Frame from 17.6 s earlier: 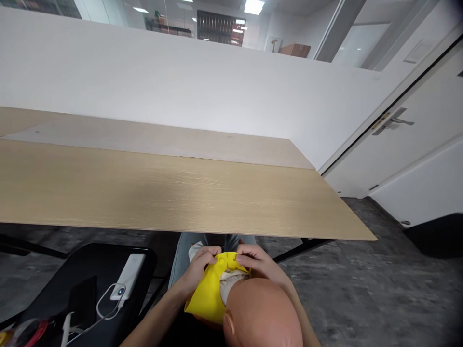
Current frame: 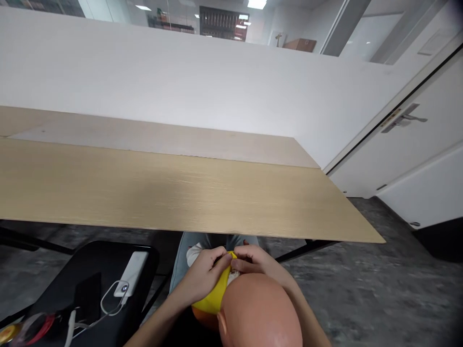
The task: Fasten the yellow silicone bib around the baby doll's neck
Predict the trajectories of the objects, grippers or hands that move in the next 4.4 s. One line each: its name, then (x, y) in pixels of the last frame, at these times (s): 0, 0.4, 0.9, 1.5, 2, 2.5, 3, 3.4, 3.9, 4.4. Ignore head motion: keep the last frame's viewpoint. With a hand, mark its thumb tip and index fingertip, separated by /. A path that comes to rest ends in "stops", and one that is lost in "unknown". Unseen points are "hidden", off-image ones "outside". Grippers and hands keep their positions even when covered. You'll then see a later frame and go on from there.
baby doll in white pajamas: (247, 304) (246, 307) (245, 306) (245, 305) (245, 305) (243, 304) (236, 301) (236, 297) (240, 297) (239, 285)
yellow silicone bib with orange pocket: (216, 292) (214, 292) (212, 291) (211, 292) (211, 292) (208, 292) (200, 297) (203, 298) (207, 296) (211, 290)
left hand: (232, 254)/(226, 270) (235, 265)/(225, 273) (228, 265)/(226, 272) (222, 269)/(230, 271) (221, 269)/(232, 270) (218, 269)/(232, 252) (207, 291)/(222, 254) (213, 289)/(223, 261) (217, 284)/(225, 256) (220, 271)/(225, 256)
right hand: (231, 264)/(244, 268) (236, 264)/(245, 275) (238, 261)/(247, 272) (238, 262)/(248, 272) (240, 261)/(244, 271) (247, 250)/(243, 247) (256, 246)/(250, 242) (270, 243)/(264, 245) (276, 261)/(275, 252) (260, 276)/(256, 261)

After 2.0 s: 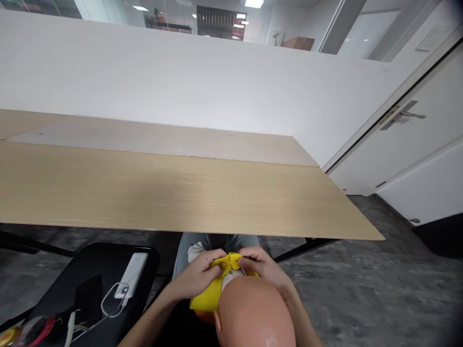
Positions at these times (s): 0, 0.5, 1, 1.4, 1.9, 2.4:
baby doll in white pajamas: (245, 305) (242, 303) (235, 300) (235, 296) (240, 296) (239, 285)
yellow silicone bib with orange pocket: (211, 292) (208, 292) (200, 297) (202, 299) (207, 296) (210, 290)
left hand: (221, 269)/(231, 270) (217, 269)/(231, 252) (207, 292)/(221, 254) (212, 289)/(222, 261) (216, 284)/(224, 256) (219, 270)/(224, 256)
right hand: (239, 261)/(244, 271) (246, 250)/(243, 246) (255, 245)/(249, 242) (269, 242)/(263, 244) (275, 260)/(274, 251) (260, 275)/(256, 260)

